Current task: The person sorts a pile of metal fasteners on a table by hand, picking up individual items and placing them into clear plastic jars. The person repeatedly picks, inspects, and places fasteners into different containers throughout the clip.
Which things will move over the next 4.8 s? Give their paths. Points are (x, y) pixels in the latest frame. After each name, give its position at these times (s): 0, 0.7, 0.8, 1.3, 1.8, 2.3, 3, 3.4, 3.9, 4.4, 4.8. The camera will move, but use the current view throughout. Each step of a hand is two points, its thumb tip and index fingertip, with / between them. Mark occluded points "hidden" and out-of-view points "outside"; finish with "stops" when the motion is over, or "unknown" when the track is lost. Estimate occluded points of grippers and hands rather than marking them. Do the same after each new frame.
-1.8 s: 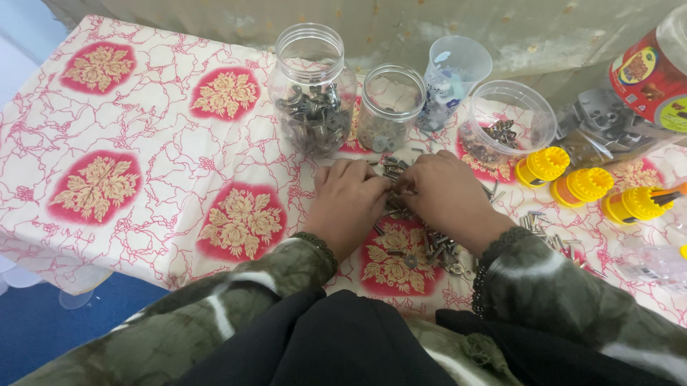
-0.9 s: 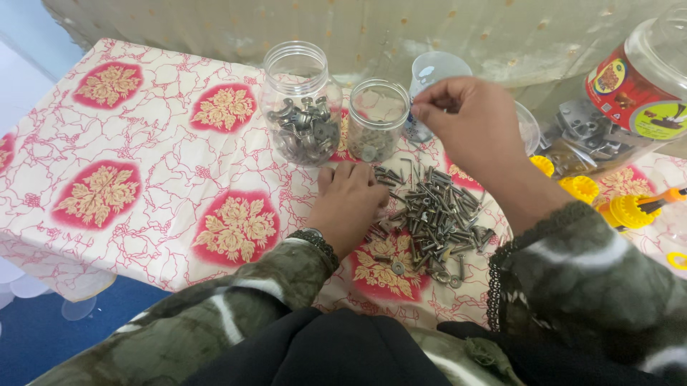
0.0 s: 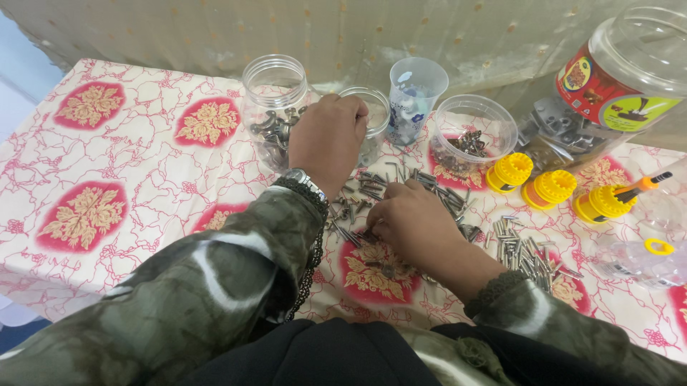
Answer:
large pile of mixed metal screws: (413, 204) (413, 204) (413, 204) (413, 204) (417, 214) (373, 192) (374, 202) (365, 197) stops
left hand: (364, 120)/(360, 118) (358, 210)/(343, 180) (359, 236)/(335, 193) (354, 245)/(338, 208) (351, 247)/(339, 211) (352, 234)/(344, 185) (359, 234)/(371, 201) (355, 205)/(362, 188) (364, 158)/(365, 155) (360, 121)/(355, 119) (364, 127)/(361, 123)
right hand: (380, 233)/(375, 227) (400, 206)/(404, 201) (408, 187)/(410, 178) (416, 91)/(407, 81) (363, 251)/(375, 206) (368, 247)/(391, 201) (419, 217)/(431, 215) (430, 203)/(435, 205) (417, 201)/(413, 195) (466, 230)/(474, 223) (456, 234)/(465, 227)

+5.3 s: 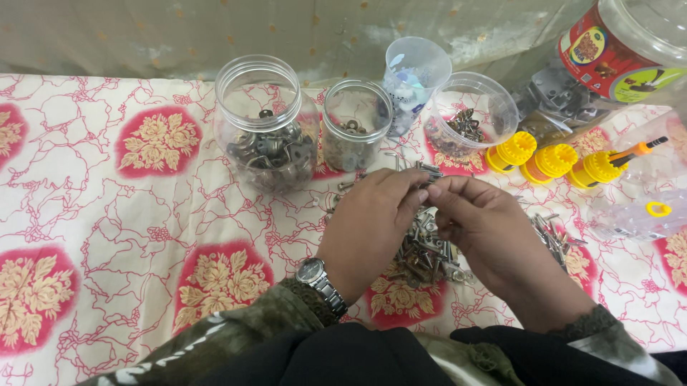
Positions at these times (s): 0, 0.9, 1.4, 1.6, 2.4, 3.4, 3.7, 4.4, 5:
small clear plastic jar: (354, 124) (354, 124) (368, 110) (366, 110) (358, 125) stops
left hand: (426, 195)/(425, 175) (380, 131)/(379, 120) (382, 133)/(373, 132) (383, 134)/(378, 126) (371, 217)/(372, 201) (370, 223)/(369, 206) (366, 220)/(368, 205) (359, 213)/(367, 200) (358, 214)/(365, 201)
right hand: (438, 193)/(431, 195) (487, 217)/(488, 218) (464, 216)/(472, 217) (463, 220)/(468, 219) (494, 117)/(502, 115) (426, 231)/(433, 224) (451, 196)/(458, 195) (479, 124)/(481, 118) (403, 205)/(406, 198)

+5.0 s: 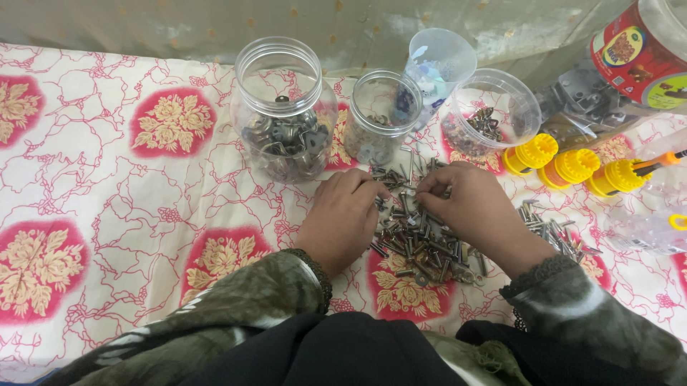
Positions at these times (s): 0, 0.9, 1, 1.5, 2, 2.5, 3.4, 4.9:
small white plastic piece: (413, 194) (476, 54) (478, 47) hidden hidden hidden hidden hidden
left hand: (375, 208)/(383, 195) (371, 200)/(381, 183) (370, 200)/(380, 183) (365, 198)/(379, 182) (366, 198)/(378, 182) (364, 203)/(382, 184) (364, 201)/(379, 179) (368, 205)/(387, 190)
right hand: (420, 201)/(423, 194) (482, 64)/(489, 54) (485, 56)/(491, 45) (459, 151)/(459, 143) (447, 151)/(447, 140) (459, 81)/(469, 80) (388, 209)/(394, 203) (477, 136)/(484, 132)

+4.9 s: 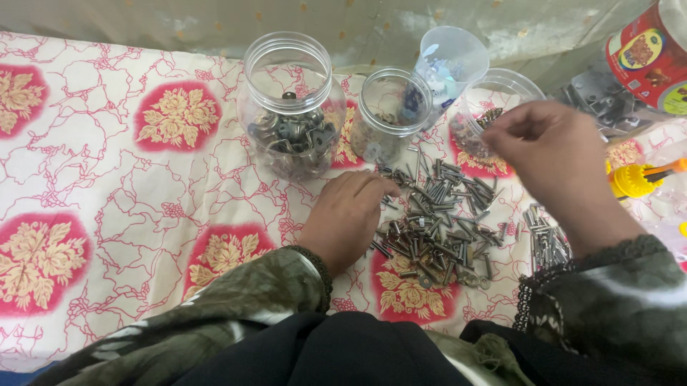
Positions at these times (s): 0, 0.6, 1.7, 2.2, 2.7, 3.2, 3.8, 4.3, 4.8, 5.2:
large pile of mixed metal screws: (434, 221) (434, 221) (434, 221) (434, 221) (434, 221) (434, 221) (434, 221) (415, 226) (421, 225) (432, 227)
left hand: (374, 206)/(394, 190) (383, 208)/(392, 195) (386, 213)/(394, 201) (382, 211)/(390, 200) (381, 211)/(389, 198) (379, 210)/(388, 195) (381, 206)/(377, 176) (391, 216)/(390, 188) (399, 219)/(394, 184) (396, 219)/(403, 202)
right hand: (484, 139)/(491, 135) (423, 229)/(417, 214) (473, 46)/(477, 34) (415, 228)/(408, 220) (418, 233)/(408, 220) (442, 204)/(444, 201) (453, 157)/(446, 144) (411, 206)/(405, 182) (426, 205)/(443, 176) (455, 188)/(454, 173)

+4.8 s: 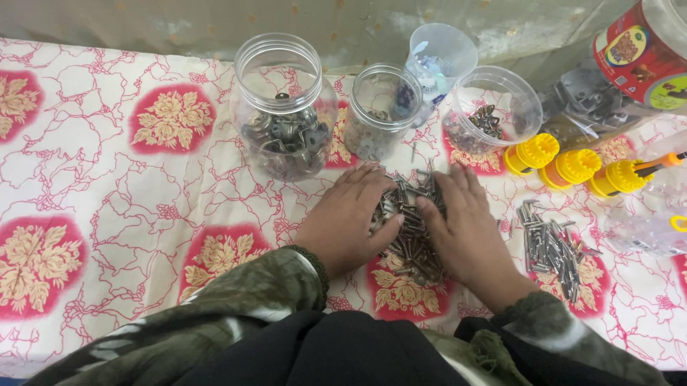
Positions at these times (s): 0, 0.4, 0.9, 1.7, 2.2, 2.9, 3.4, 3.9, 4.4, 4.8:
left hand: (395, 218)/(390, 182) (391, 218)/(399, 201) (376, 201)/(384, 184) (379, 208)/(389, 186) (382, 208)/(383, 195) (375, 202)/(379, 187) (379, 203)/(384, 184) (380, 204)/(386, 188) (381, 208)/(391, 180) (379, 205)/(383, 185)
right hand: (422, 203)/(440, 174) (451, 185)/(451, 171) (456, 176)/(459, 173) (488, 148)/(495, 138) (418, 199)/(414, 184) (429, 202)/(425, 194) (469, 150)/(479, 149) (454, 170)/(456, 162) (426, 202)/(431, 196) (426, 208)/(437, 201)

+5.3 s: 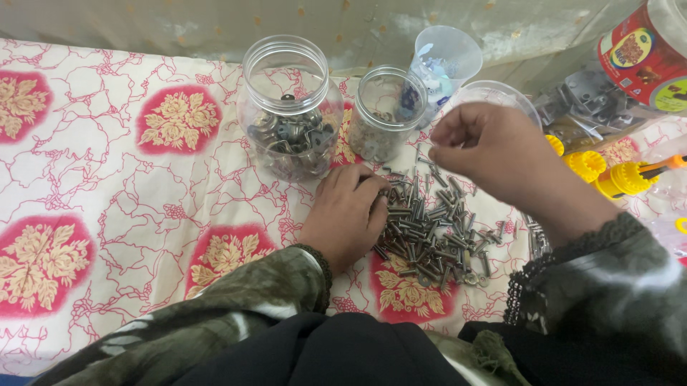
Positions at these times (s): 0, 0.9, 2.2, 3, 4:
right hand: (436, 157)/(441, 150) (412, 195)/(410, 186) (494, 132)/(502, 127) (396, 201)/(401, 194) (499, 145)/(509, 144)

